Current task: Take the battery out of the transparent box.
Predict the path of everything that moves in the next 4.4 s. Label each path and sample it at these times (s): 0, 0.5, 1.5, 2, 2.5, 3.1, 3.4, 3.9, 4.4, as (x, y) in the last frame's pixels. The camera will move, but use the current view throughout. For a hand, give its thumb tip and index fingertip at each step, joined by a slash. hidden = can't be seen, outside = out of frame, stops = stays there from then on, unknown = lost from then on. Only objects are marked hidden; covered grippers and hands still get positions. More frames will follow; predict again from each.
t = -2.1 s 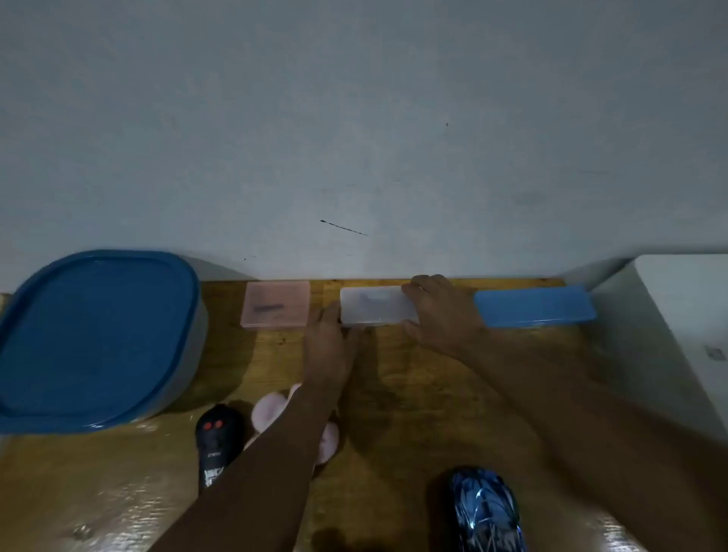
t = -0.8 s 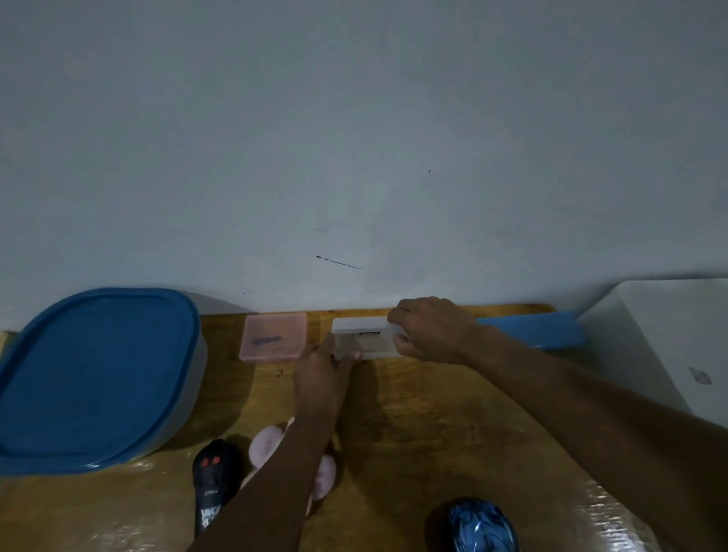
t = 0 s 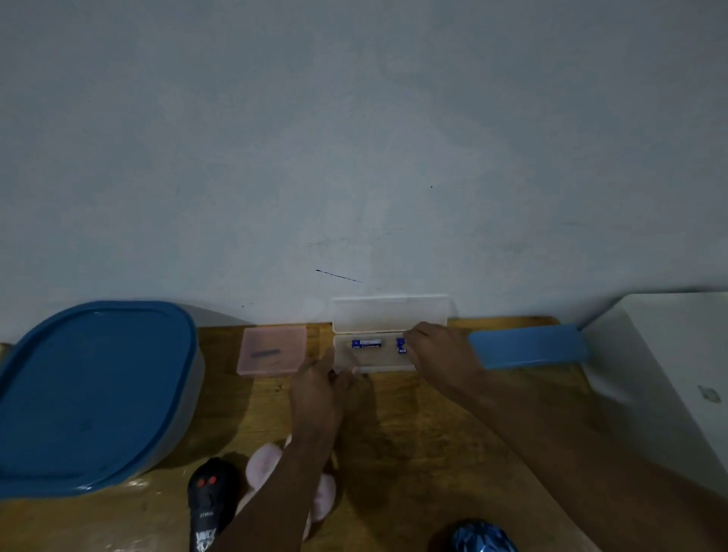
bunch of blue and white batteries: (381, 344) (382, 340) (367, 341) (347, 352) (344, 346) hidden hidden hidden hidden
left hand: (354, 365)/(347, 351) (349, 358)/(345, 351) (348, 353)/(337, 333) (337, 355)/(339, 342) (328, 361)/(342, 340) (329, 359)/(341, 346) (333, 359)/(337, 344) stops
right hand: (416, 350)/(409, 343) (398, 343)/(395, 333) (381, 353)/(370, 331) (359, 354)/(357, 348) (350, 347)/(349, 339) (346, 354)/(348, 347) (352, 354)/(356, 349) (356, 324)/(368, 344) (383, 378)/(402, 398)

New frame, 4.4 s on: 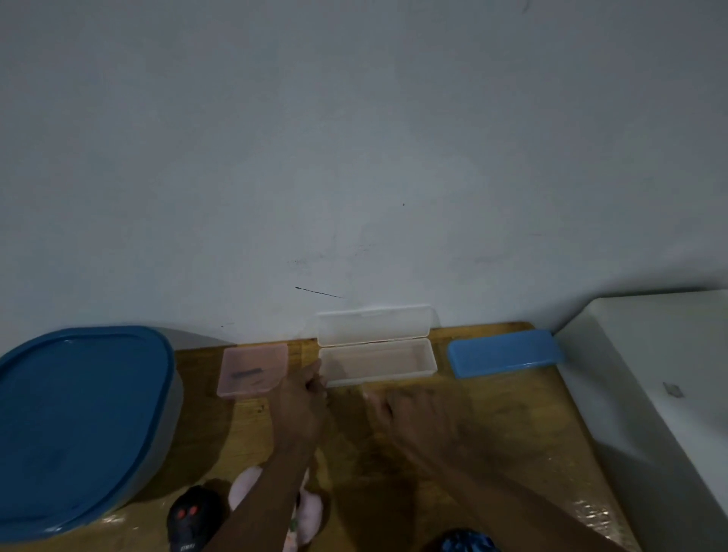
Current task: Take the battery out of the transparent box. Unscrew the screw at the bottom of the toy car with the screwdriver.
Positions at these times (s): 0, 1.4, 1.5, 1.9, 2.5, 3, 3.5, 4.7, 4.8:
left hand: (318, 377)/(318, 360) (327, 374)/(329, 356) (331, 372)/(329, 348) (328, 372)/(323, 330) (329, 372)/(318, 355) (329, 370)/(321, 352) (267, 440)/(267, 414) (226, 406)/(239, 387) (230, 404)/(240, 388)
right hand: (365, 393)/(387, 411) (419, 330)/(424, 319) (417, 329)/(429, 314) (424, 342)/(434, 320) (428, 368)/(428, 347) (434, 374)/(431, 363) (368, 420)/(363, 394) (261, 403)/(282, 381) (272, 408)/(283, 384)

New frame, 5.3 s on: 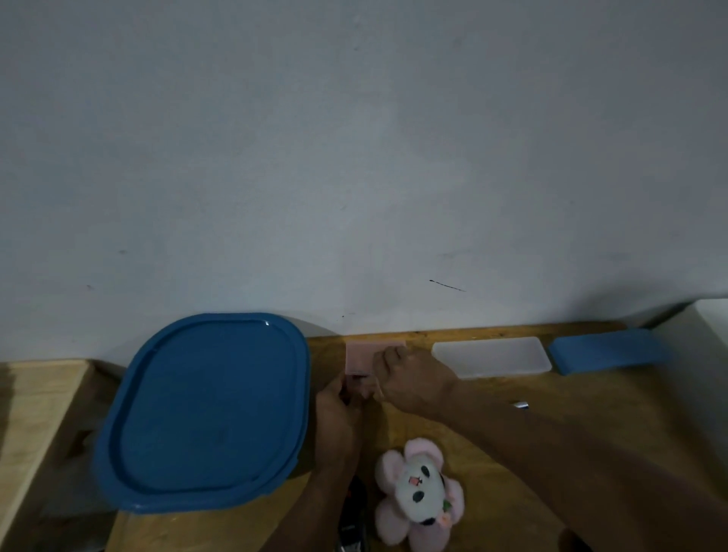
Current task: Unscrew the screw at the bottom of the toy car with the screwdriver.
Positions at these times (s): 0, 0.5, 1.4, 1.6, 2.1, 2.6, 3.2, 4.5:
small black screwdriver: (369, 367) (369, 367) (368, 384) (368, 382) (449, 377) (676, 546) outside outside
blue toy car: (573, 528) (573, 528) (573, 528) (573, 528) (573, 528) (573, 528) (556, 517) (510, 512)
left hand: (363, 385)/(370, 385) (358, 383)/(370, 398) (358, 382)/(371, 394) (356, 382)/(367, 393) (432, 406)/(421, 362) outside outside outside
right hand: (392, 388)/(394, 361) (404, 312)/(416, 312) (367, 383)/(380, 372) (367, 383)/(379, 369) (466, 379)/(466, 371) outside/(709, 549) outside outside

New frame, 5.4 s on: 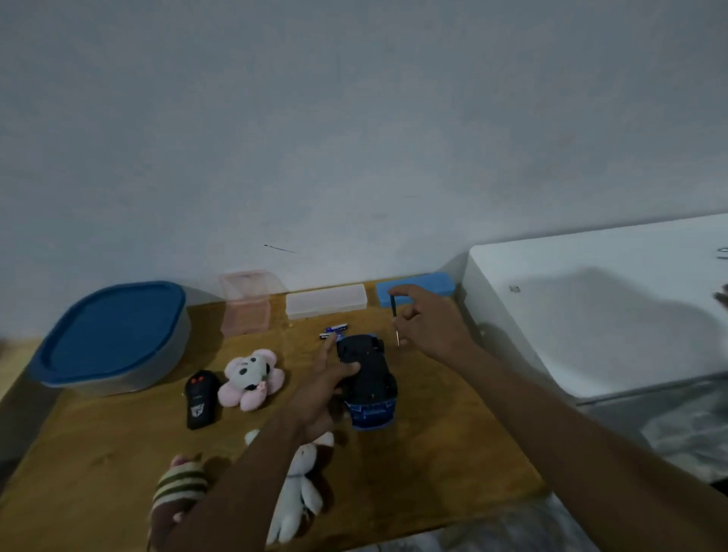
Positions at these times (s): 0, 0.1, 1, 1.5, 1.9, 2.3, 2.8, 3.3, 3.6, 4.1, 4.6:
small black screwdriver: (395, 318) (387, 320) (387, 301) (389, 301) (388, 303) (387, 301) (384, 301) (380, 298) stops
blue toy car: (366, 379) (366, 379) (376, 350) (377, 347) (379, 349) (378, 351) (377, 352) stops
black battery cover: (366, 371) (362, 370) (374, 347) (377, 344) (378, 348) (377, 350) (375, 350) (374, 351) stops
left hand: (362, 371)/(347, 337) (360, 378)/(347, 333) (372, 371)/(354, 302) (372, 366)/(357, 299) (372, 369)/(359, 303) (371, 371)/(357, 305) (370, 373)/(356, 306) stops
right hand: (396, 321)/(390, 291) (389, 326)/(385, 296) (388, 300)/(392, 281) (390, 300)/(392, 281) (388, 302)/(389, 284) (384, 299)/(387, 283) (383, 299)/(381, 284) (376, 299)/(384, 283) (372, 298)/(381, 283) (373, 299)/(379, 289) (373, 297)/(366, 283)

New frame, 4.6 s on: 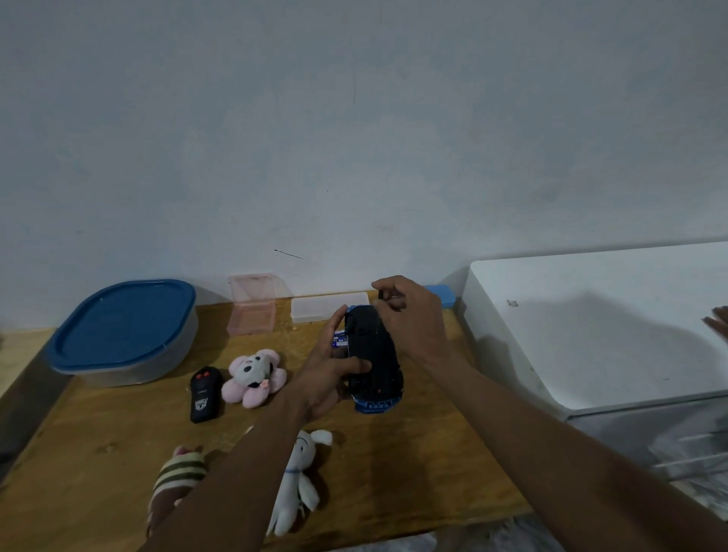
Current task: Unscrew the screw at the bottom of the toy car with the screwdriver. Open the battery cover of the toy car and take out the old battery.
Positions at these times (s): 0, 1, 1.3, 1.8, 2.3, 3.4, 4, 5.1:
small black screwdriver: (381, 298) (396, 310) (425, 327) (491, 413) (500, 444) stops
blue toy car: (373, 359) (381, 363) (401, 390) (433, 423) (432, 428) (414, 402) (394, 355) (393, 363)
black battery cover: (372, 352) (381, 355) (403, 383) (438, 417) (437, 421) (419, 395) (396, 347) (394, 354)
left hand: (369, 373)/(357, 310) (376, 376)/(364, 315) (399, 406)/(383, 343) (434, 439)/(413, 380) (433, 444)/(409, 386) (413, 418)/(393, 359) (397, 383)/(386, 309) (393, 395)/(387, 319)
right hand: (378, 300)/(373, 286) (395, 310)/(391, 284) (422, 332)/(417, 310) (482, 409)/(480, 401) (487, 441)/(489, 435) (461, 383)/(459, 382) (400, 335)/(387, 320) (403, 343)/(395, 329)

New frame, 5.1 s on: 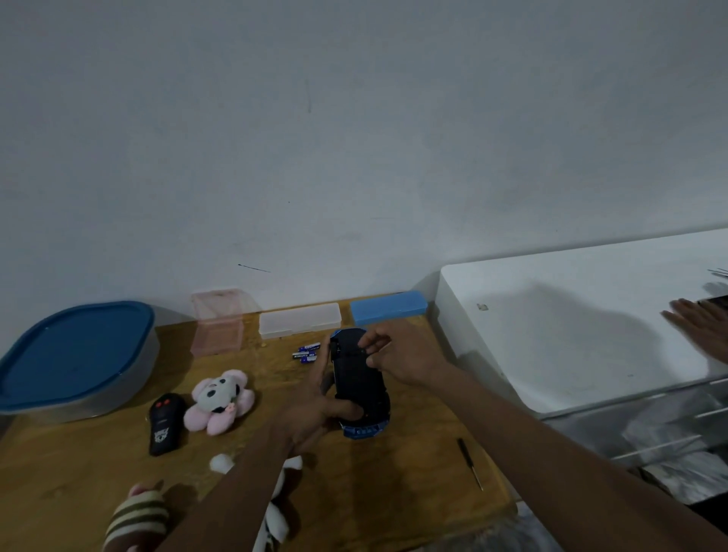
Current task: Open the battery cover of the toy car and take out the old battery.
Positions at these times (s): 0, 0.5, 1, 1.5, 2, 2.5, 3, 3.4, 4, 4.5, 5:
blue toy car: (358, 382) (363, 405) (372, 421) (374, 426) (370, 401) (362, 380) (360, 379) (361, 383) (364, 406) (367, 422) (359, 386)
black battery cover: (357, 374) (387, 379) (440, 473) (438, 480) stops
blue and white AA battery: hidden (356, 389) (369, 405) (372, 410) (367, 386) (358, 365) (355, 360) (358, 361) hidden hidden hidden
blue and white AA battery: hidden (361, 399) (372, 415) (374, 420) (369, 395) (361, 374) (359, 374) (359, 377) (359, 399) hidden hidden
left hand: (360, 416)/(352, 336) (367, 441)/(345, 357) (379, 453)/(347, 381) (382, 457)/(349, 384) (379, 432)/(345, 360) (369, 413)/(339, 338) (365, 409)/(340, 336) (363, 413)/(344, 339) (363, 438)/(354, 357) (365, 452)/(363, 371) (365, 419)/(342, 343)
right hand: (370, 360)/(361, 345) (402, 366)/(395, 358) (453, 450)/(443, 454) (451, 462)/(441, 463) (388, 375)/(381, 382) (379, 361)/(375, 365) (365, 351)/(370, 354) (365, 344)/(366, 342) (362, 393)/(348, 384) (355, 405)/(339, 402) (382, 338)/(382, 364)

